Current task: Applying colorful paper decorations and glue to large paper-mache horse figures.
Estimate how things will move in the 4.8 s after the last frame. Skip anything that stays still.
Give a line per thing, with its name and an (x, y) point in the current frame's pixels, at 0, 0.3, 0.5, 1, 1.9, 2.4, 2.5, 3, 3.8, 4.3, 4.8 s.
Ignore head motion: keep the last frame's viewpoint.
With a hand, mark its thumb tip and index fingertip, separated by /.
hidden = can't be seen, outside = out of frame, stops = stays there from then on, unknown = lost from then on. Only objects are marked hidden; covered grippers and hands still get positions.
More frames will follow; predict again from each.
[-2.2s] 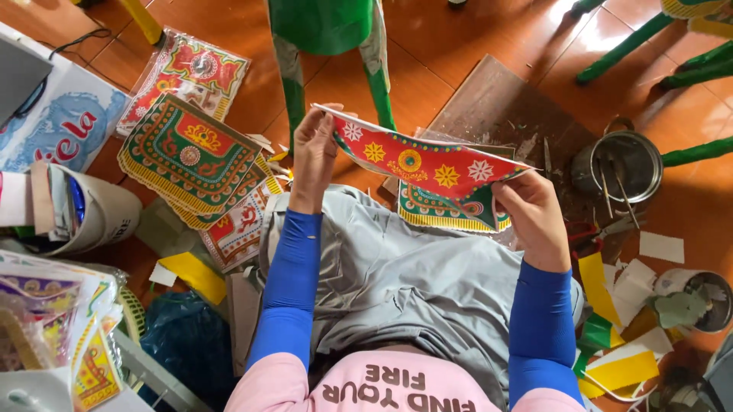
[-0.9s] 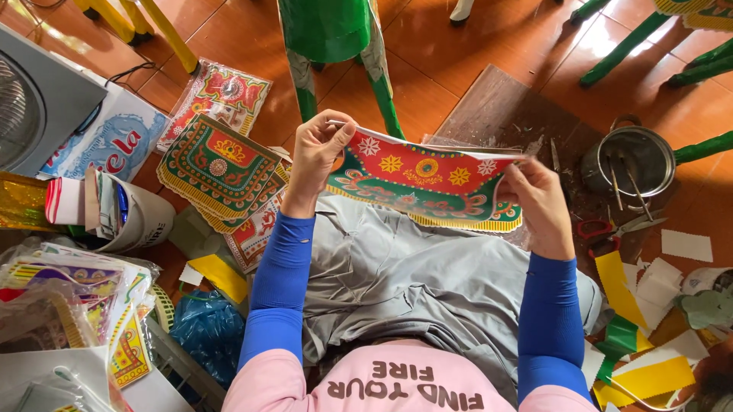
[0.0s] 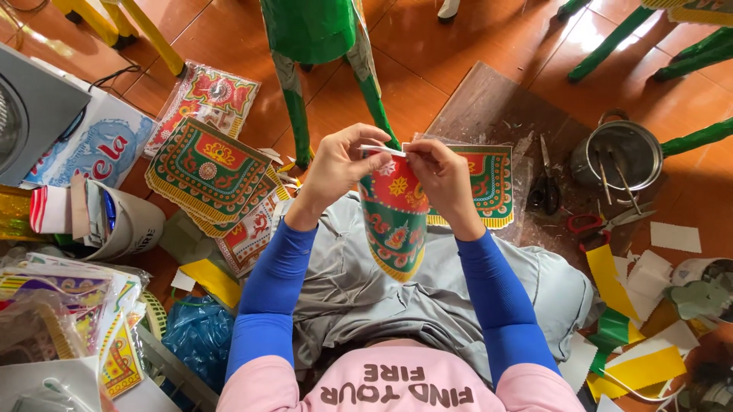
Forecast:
red and green curved paper decoration with flowers: (394, 209) (404, 204) (399, 211) (382, 203) (346, 171) (351, 154) (349, 152) (342, 120) stops
left hand: (386, 154)/(385, 140) (381, 158)/(386, 143) (380, 152)/(387, 144) (356, 130)/(365, 137) (247, 117)/(265, 120) (250, 116)/(267, 119) (245, 113)/(262, 114) (220, 65)/(246, 84) (234, 45)/(254, 63) (239, 37)/(260, 55) (237, 32)/(258, 44)
right hand: (411, 155)/(409, 146) (413, 156)/(412, 148) (407, 164)/(409, 150) (414, 176)/(408, 158) (435, 125)/(426, 124) (436, 95)/(429, 100) (434, 88)/(428, 95) (418, 27)/(415, 44) (406, 18)/(398, 14) (403, 15)/(394, 8) (413, 10)/(406, 8)

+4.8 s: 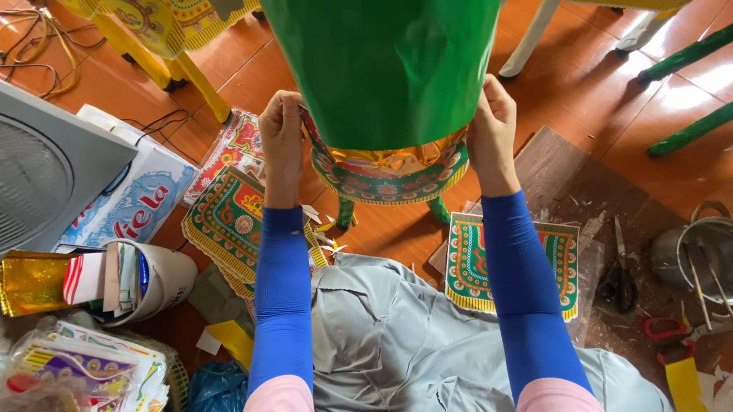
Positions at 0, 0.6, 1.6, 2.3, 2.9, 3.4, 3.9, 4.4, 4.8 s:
red and green curved paper decoration with flowers: (387, 177) (384, 179) (389, 192) (396, 191) (407, 191) (420, 185) (371, 159) (343, 164) (354, 163)
left hand: (291, 97)/(309, 106) (288, 92)/(304, 110) (289, 108)/(296, 101) (288, 106)/(291, 97) (245, 188)/(245, 178) (274, 136)/(270, 127) (289, 166)/(284, 157) (429, 189)/(432, 160) (427, 239)/(423, 226)
right hand: (471, 87)/(464, 83) (438, 100)/(466, 86) (441, 108)/(453, 88) (442, 89)/(440, 87) (430, 92)/(437, 63) (422, 72)/(432, 34) (430, 133)/(428, 127) (417, 156)/(419, 133) (422, 161)/(422, 146)

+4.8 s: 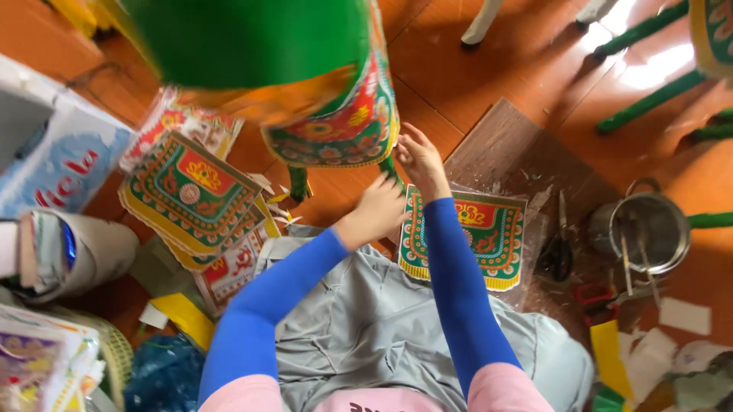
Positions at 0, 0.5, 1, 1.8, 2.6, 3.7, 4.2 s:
red and green curved paper decoration with flowers: (332, 135) (368, 115) (398, 133) (419, 114) (376, 139) (370, 137) (363, 138)
large green paper-mache horse: (286, 63) (358, 70) (286, 68) stops
left hand: (409, 216)/(404, 203) (298, 144)/(308, 141) (329, 160)/(334, 168) (339, 150)/(335, 127) (337, 152)/(333, 123) (336, 150)/(334, 122) (334, 158)/(332, 130)
right hand: (403, 135)/(404, 120) (387, 156)/(426, 123) (414, 203)/(416, 169) (341, 190)/(321, 140) (328, 149)/(300, 81) (339, 166)/(300, 101) (323, 176)/(300, 108)

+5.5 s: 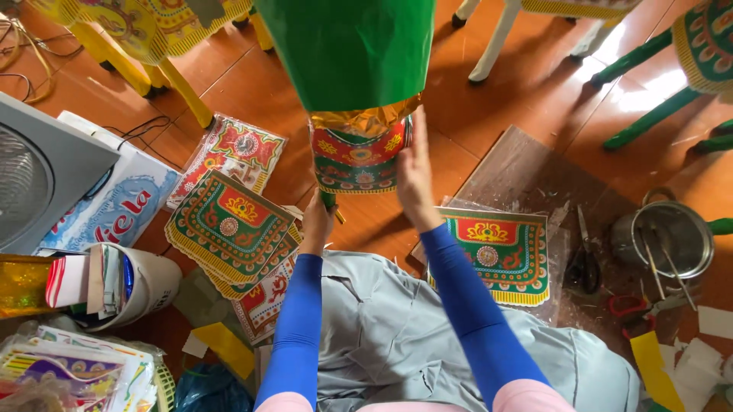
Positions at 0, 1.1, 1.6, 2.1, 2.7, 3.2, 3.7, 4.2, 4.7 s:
red and green curved paper decoration with flowers: (360, 160) (365, 154) (355, 153) (360, 135) (353, 162) (349, 166) (332, 147) (326, 138) (321, 141)
large green paper-mache horse: (357, 80) (350, 94) (354, 111) (362, 110) (330, 96) (326, 98) (377, 108) (370, 103) (373, 97)
left hand: (337, 205)/(324, 186) (382, 81)/(310, 17) unknown
right hand: (403, 144)/(418, 108) (367, 56)/(372, 1) (420, 61)/(417, 40) (414, 87)/(414, 63) (396, 198)/(407, 171) (385, 211)/(386, 182) (338, 203)/(347, 189) (362, 173)/(356, 167) (362, 183)/(360, 179)

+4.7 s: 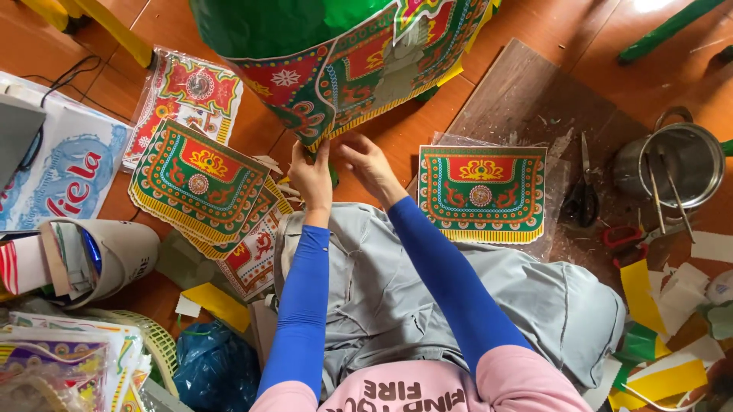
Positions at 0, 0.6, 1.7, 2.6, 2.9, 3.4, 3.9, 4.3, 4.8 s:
red and green curved paper decoration with flowers: (286, 94) (288, 91) (275, 102) (292, 101) (292, 100) (289, 95) (303, 91) (290, 86) (297, 81)
large green paper-mache horse: (344, 48) (338, 34) (348, 34) (344, 35) (335, 40) (353, 50) (352, 13) outside outside
left hand: (326, 139)/(312, 136) (324, 138)/(309, 132) (328, 145)/(302, 131) (327, 143)/(314, 131) (328, 146)/(314, 134) (331, 148)/(318, 138) (299, 145)/(296, 121) (302, 133)/(299, 98) (307, 132)/(302, 93)
right hand: (345, 146)/(342, 138) (338, 106)/(342, 85) (287, 135)/(300, 114) (331, 56)/(339, 53) (334, 46)/(357, 47) (327, 102)/(303, 122) (356, 100)/(362, 88) (313, 56)/outside (325, 42)/outside

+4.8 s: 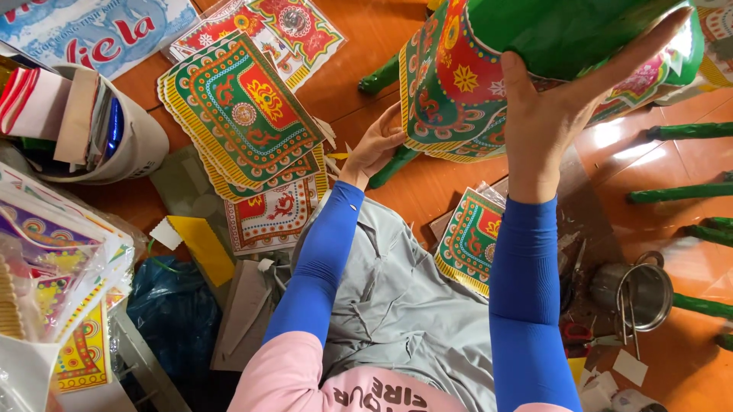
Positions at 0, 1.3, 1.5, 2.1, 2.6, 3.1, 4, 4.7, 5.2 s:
red and green curved paper decoration with flowers: (452, 92) (442, 123) (450, 123) (455, 124) (478, 122) (474, 127) (482, 124) (472, 121) (416, 142)
large green paper-mache horse: (544, 46) (494, 51) (487, 42) (528, 71) (561, 67) (561, 67) (561, 67) (540, 87) (526, 93)
left hand: (403, 133)/(407, 99) (390, 121)/(389, 105) (405, 151)/(400, 129) (396, 149)/(387, 132) (395, 162)/(388, 133) (407, 124)/(413, 125) (417, 116)/(420, 126) (381, 168)/(377, 147) (376, 175)/(368, 161)
right hand: (512, 80)/(649, 53) (437, 187)/(448, 173) (458, 187)/(478, 162) (460, 174)/(478, 155) (476, 194)/(486, 198) (515, 113)/(659, 108) (528, 101)/(655, 106) (492, 181)/(502, 161) (454, 191)/(458, 176)

